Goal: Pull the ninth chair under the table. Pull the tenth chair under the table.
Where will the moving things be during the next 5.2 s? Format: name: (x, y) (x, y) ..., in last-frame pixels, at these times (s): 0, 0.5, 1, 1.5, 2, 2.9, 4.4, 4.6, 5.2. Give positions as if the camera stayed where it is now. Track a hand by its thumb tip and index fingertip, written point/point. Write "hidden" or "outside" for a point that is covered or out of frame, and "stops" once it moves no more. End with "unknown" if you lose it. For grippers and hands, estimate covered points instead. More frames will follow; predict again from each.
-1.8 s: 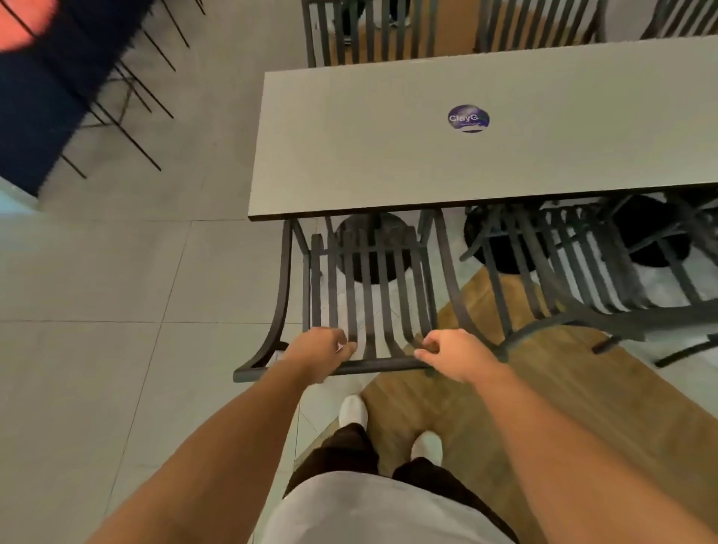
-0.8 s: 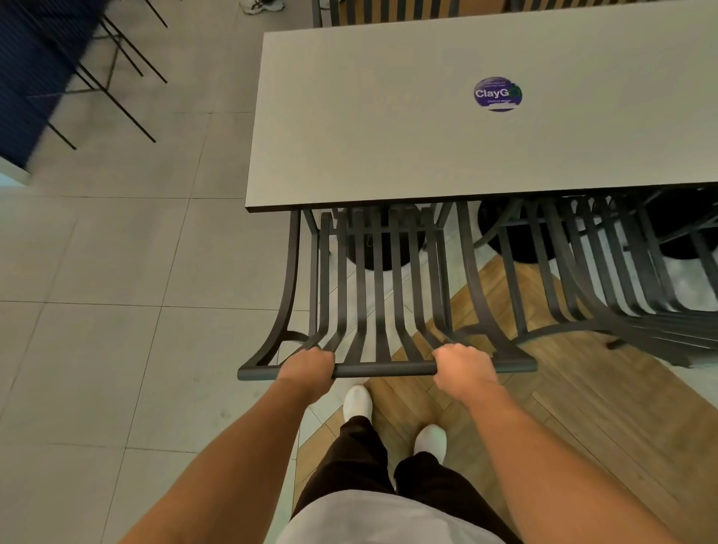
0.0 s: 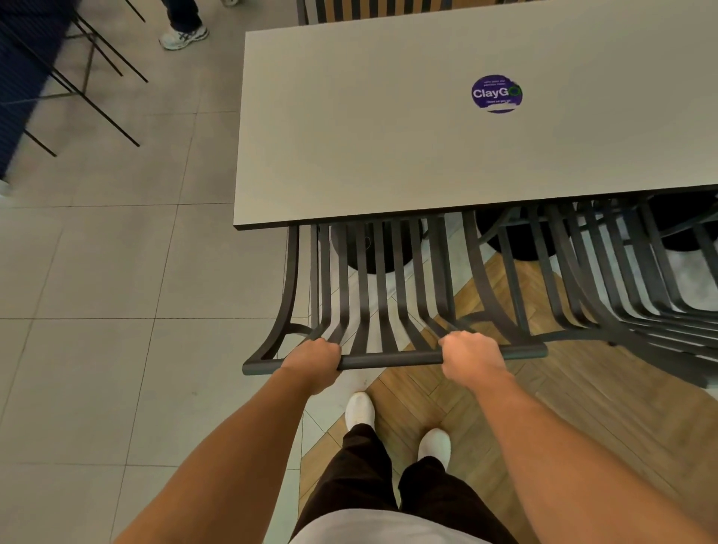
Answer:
dark slatted armchair: (381, 301) (382, 296) (359, 284) stops
dark slatted armchair: (617, 278) (617, 278) (617, 278) (617, 278) (617, 278) (626, 286) (629, 272) (637, 273) (639, 259)
left hand: (337, 361)/(334, 359) (372, 373)/(343, 358) (538, 324)/(515, 330) outside outside outside outside outside outside
right hand: (448, 356)/(446, 348) (432, 373)/(447, 349) (647, 342)/(645, 364) outside outside outside outside outside outside

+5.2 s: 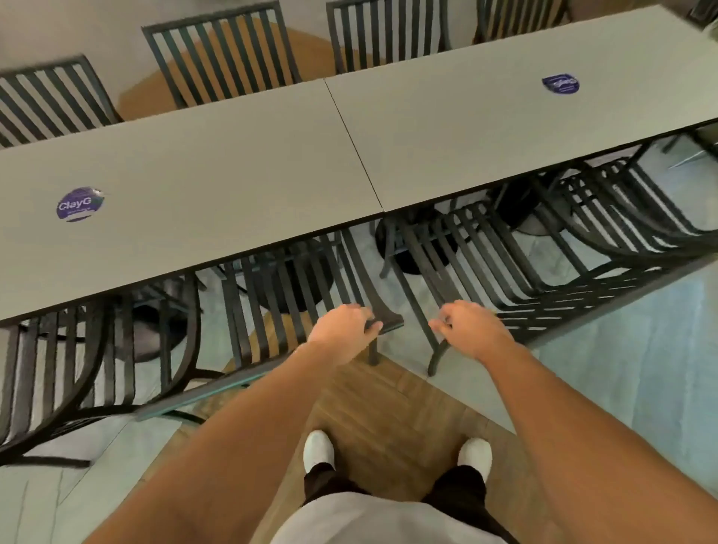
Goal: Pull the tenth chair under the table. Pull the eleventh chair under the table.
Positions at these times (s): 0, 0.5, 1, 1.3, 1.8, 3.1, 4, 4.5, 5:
dark slatted armchair: (494, 264) (494, 264) (494, 264) (492, 278) (493, 284) (485, 264) (485, 262) (476, 253) (476, 253)
left hand: (378, 320)/(370, 320) (539, 321)/(519, 327) (582, 311)/(555, 311) (617, 321)/(565, 314) (554, 323)/(546, 317) (526, 291)/(522, 284) (564, 288)/(529, 278) outside/(688, 229) outside
right hand: (433, 320)/(445, 322) (609, 308)/(606, 302) (622, 301)/(620, 286) (644, 304)/(626, 286) (640, 292)/(619, 282) (615, 265)/(593, 254) (621, 261)/(608, 250) outside outside

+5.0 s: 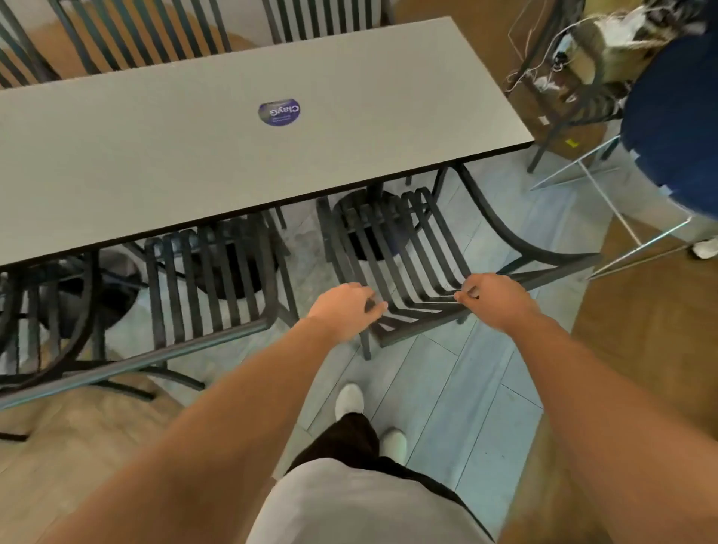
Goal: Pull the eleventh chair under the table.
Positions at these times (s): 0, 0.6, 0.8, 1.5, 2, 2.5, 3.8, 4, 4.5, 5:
dark slatted armchair: (421, 258) (421, 258) (419, 263) (426, 262) (426, 240) (429, 240) outside stops
left hand: (384, 301)/(370, 303) (425, 291)/(404, 296) (452, 310)/(424, 317) (428, 316)/(425, 305) (420, 285)/(419, 278) (417, 287)/(420, 277) (574, 153)/(557, 167) (601, 129)/(583, 143) (556, 59)/(542, 78) outside/(487, 8)
right hand: (457, 291)/(466, 296) (490, 278)/(495, 275) (510, 294)/(511, 281) (513, 297)/(528, 290) (500, 265)/(514, 257) (499, 266)/(513, 258) (622, 151)/(619, 157) (639, 132)/(639, 138) (582, 62)/(582, 70) outside

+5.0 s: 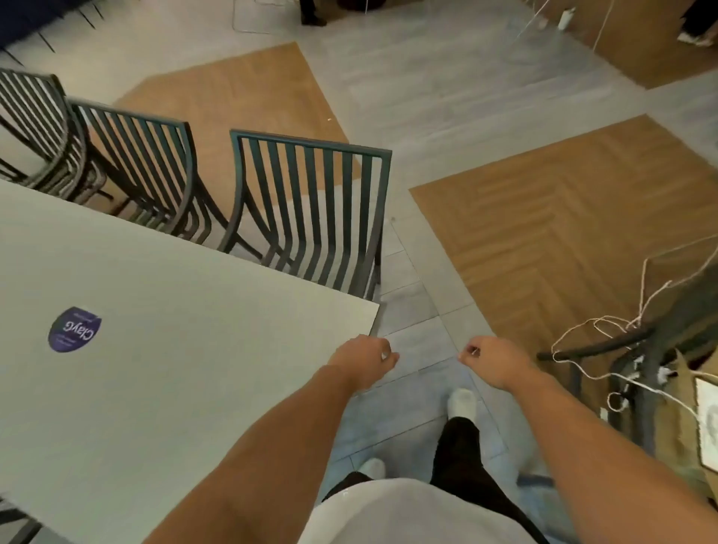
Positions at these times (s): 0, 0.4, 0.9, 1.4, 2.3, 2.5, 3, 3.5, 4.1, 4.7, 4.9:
dark slatted armchair: (309, 219) (309, 219) (309, 219) (309, 219) (309, 219) (309, 219) (306, 223) (299, 242) (297, 258) (297, 272) (297, 272)
left hand: (396, 353)/(385, 357) (405, 248)/(397, 259) (371, 184)/(367, 198) (335, 155)/(335, 168) (335, 150)/(338, 166) (331, 152)/(338, 165) (343, 154)/(345, 168) (350, 176)/(341, 185) (346, 195)/(335, 203) (298, 162)/(300, 187) (266, 153)/(267, 173)
right hand: (462, 356)/(471, 362) (467, 234)/(474, 238) (392, 139)/(397, 144) (330, 106)/(333, 109) (292, 113)/(285, 120) (286, 125)/(278, 133) (298, 129)/(283, 147) (291, 151)/(281, 159) (278, 167)/(272, 178) (253, 149)/(253, 157) (218, 134)/(224, 138)

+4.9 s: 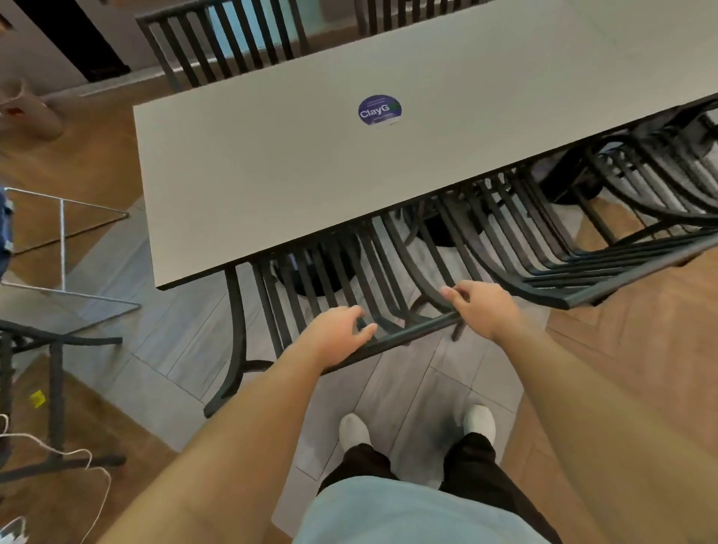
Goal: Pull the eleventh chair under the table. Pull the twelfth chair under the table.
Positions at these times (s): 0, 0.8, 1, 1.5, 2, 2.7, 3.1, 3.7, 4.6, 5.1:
dark slatted armchair: (518, 238) (518, 238) (518, 238) (547, 243) (544, 240) (539, 234) (536, 223) stops
dark slatted armchair: (662, 179) (662, 179) (662, 179) (662, 179) (662, 179) (662, 179) (662, 179) (662, 179) (662, 179) outside
left hand: (375, 325)/(366, 314) (593, 267)/(564, 265) (590, 251)/(562, 250) (662, 269)/(589, 274) (606, 284)/(585, 271) (616, 263)/(577, 249) (646, 212)/(624, 216) outside outside outside
right hand: (443, 287)/(453, 302) (660, 236)/(659, 248) (665, 240)/(662, 238) (695, 260)/(676, 249) (684, 259)/(683, 252) (667, 244)/(661, 237) (692, 193)/(684, 204) outside outside outside

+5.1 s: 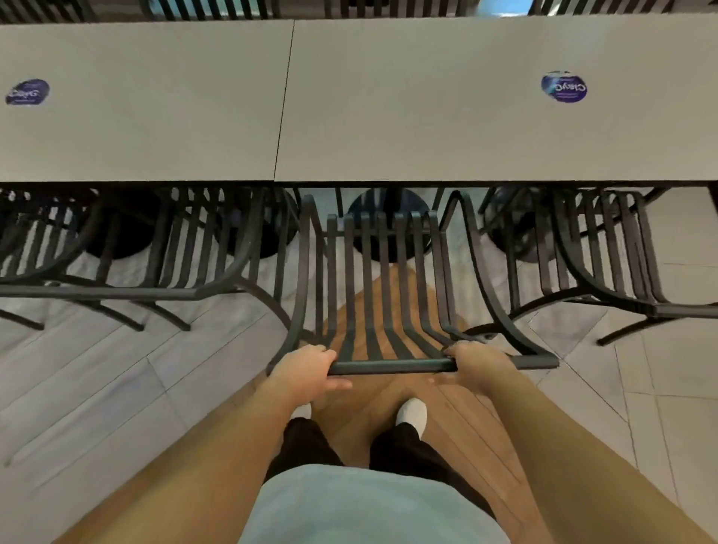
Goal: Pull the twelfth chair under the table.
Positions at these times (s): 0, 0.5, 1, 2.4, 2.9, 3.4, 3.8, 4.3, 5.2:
dark slatted armchair: (393, 301) (391, 295) (401, 273) (389, 258) stops
dark slatted armchair: (611, 256) (611, 256) (611, 256) (611, 256) (611, 256) (611, 256) (606, 269) (599, 270) (594, 269)
left hand: (350, 379)/(334, 361) (329, 356)/(345, 336) (351, 314)/(360, 298) (540, 270)/(526, 265) (694, 294)/(669, 283) outside/(690, 282) (711, 316)/(693, 300) (699, 315)/(693, 301) (699, 307)/(693, 289)
right hand: (429, 377)/(445, 362) (441, 365)/(456, 356) (450, 326)/(463, 318) (632, 267)/(633, 288) outside outside outside outside outside

